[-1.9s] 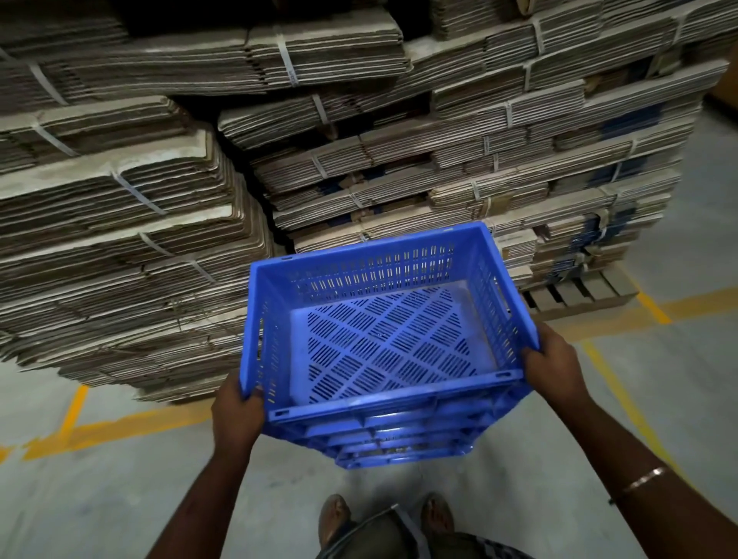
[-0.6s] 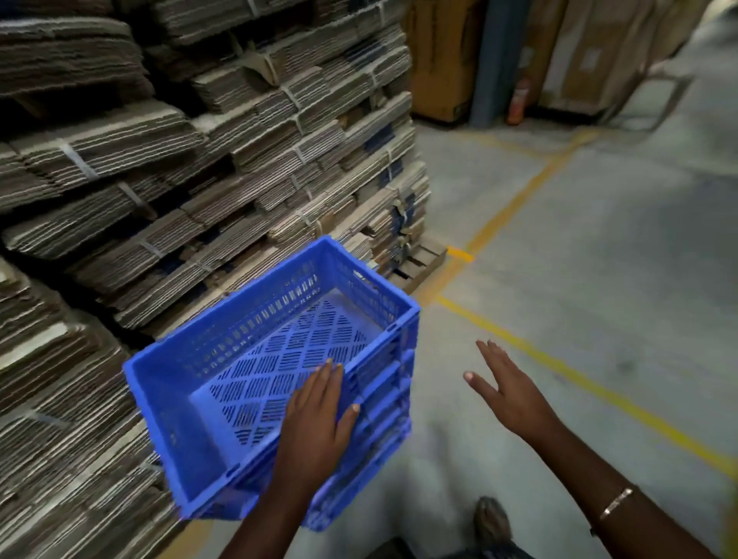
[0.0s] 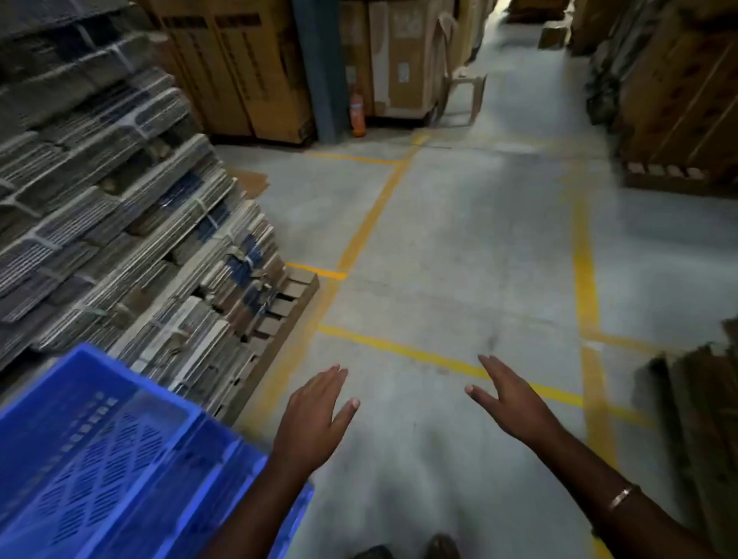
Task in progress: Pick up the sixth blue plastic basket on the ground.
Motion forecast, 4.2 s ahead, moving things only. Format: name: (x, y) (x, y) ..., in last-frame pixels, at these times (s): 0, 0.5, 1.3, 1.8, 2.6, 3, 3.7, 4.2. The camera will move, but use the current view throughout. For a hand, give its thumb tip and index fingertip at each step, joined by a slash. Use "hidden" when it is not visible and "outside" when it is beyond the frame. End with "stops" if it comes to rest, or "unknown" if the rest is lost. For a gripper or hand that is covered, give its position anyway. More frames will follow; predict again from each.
left hand: (354, 400)/(346, 372) (430, 293)/(418, 288) (480, 190)/(476, 190) (532, 138)/(522, 153) (637, 114)/(628, 127) (723, 114)/(714, 124) outside outside
right hand: (471, 387)/(482, 356) (535, 317)/(550, 294) (585, 242)/(610, 235) (621, 200)/(644, 196) (697, 175)/(723, 178) outside outside outside

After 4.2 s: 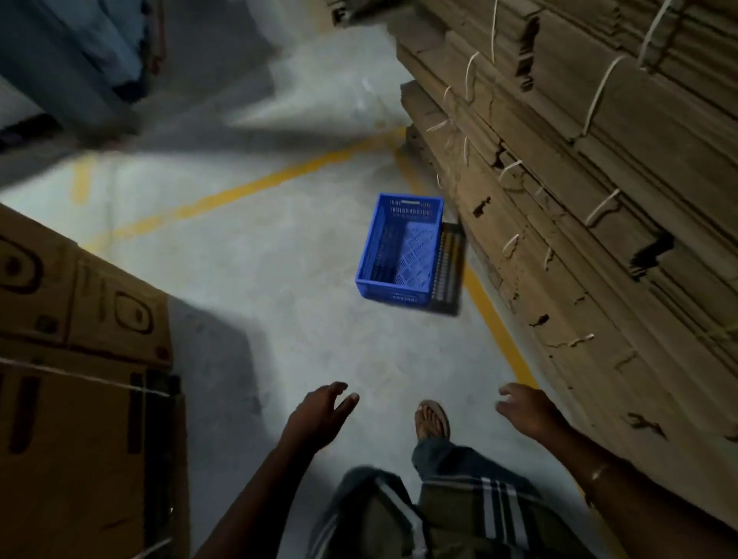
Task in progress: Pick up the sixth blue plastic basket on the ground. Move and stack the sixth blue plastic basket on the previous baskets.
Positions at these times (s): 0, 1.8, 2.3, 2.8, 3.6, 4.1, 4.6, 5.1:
blue perforated plastic basket: (402, 249) (435, 280) (436, 286) (437, 294) (510, 356) outside outside hidden
left hand: (357, 396)/(345, 389) (386, 265)/(382, 261) unknown
right hand: (495, 406)/(501, 395) (462, 312)/(467, 323) unknown

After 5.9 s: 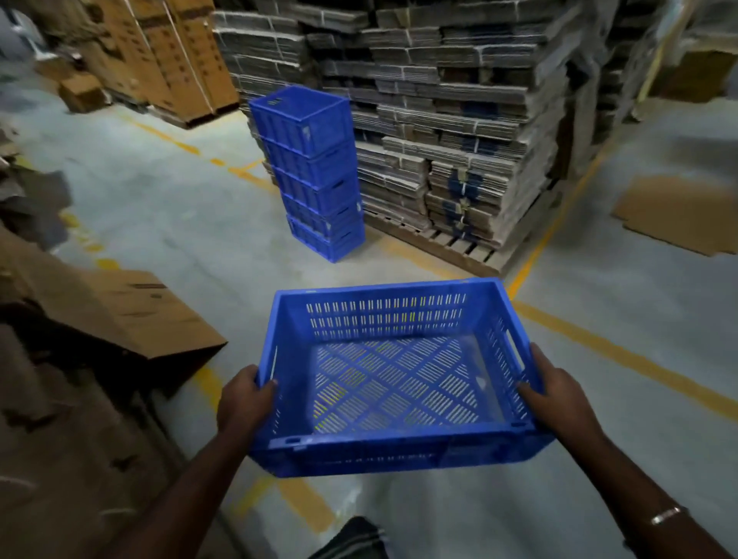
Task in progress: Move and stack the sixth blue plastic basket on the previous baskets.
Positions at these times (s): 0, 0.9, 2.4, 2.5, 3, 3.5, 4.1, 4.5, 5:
blue perforated plastic basket: (394, 376) (340, 187) (280, 66) (281, 66) (286, 66) (281, 65) stops
left hand: (275, 381)/(261, 391) (260, 195)/(250, 195) (236, 52)/(231, 55) (240, 52)/(235, 54) (261, 55)/(255, 57) (254, 61)/(256, 56) stops
right hand: (517, 386)/(533, 344) (411, 177)/(414, 161) (298, 60)/(300, 54) (298, 64)/(299, 57) (293, 67)/(293, 58) (298, 92)/(298, 79) (299, 79)/(299, 69) (295, 73)/(295, 67) (297, 70)/(296, 63)

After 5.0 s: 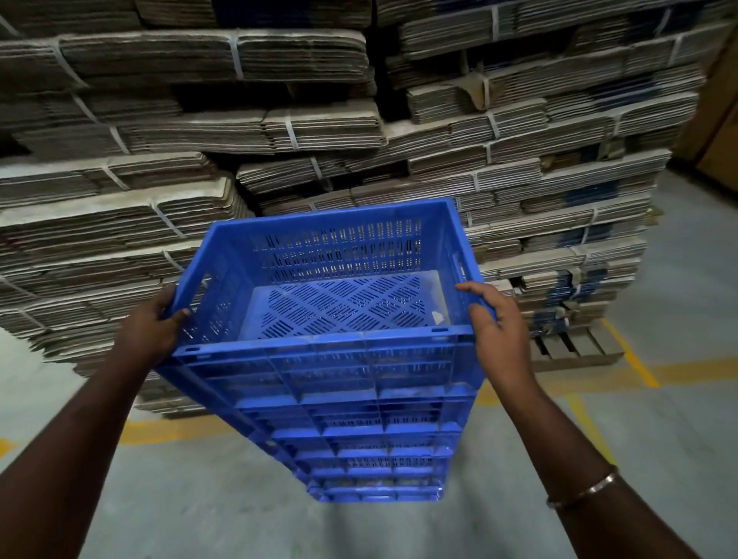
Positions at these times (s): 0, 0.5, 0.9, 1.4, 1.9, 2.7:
blue perforated plastic basket: (332, 300) (320, 310) (314, 315) (323, 308) (323, 307) (304, 321)
left hand: (189, 312)/(184, 289) (187, 330)/(187, 327) (177, 325)/(179, 323) (184, 325)/(187, 322) (188, 324)/(188, 321) (194, 372)/(142, 335)
right hand: (476, 304)/(461, 285) (474, 304)/(470, 298) (468, 314)/(464, 314) (474, 301)/(469, 301) (476, 300)/(467, 302) (422, 382)/(467, 337)

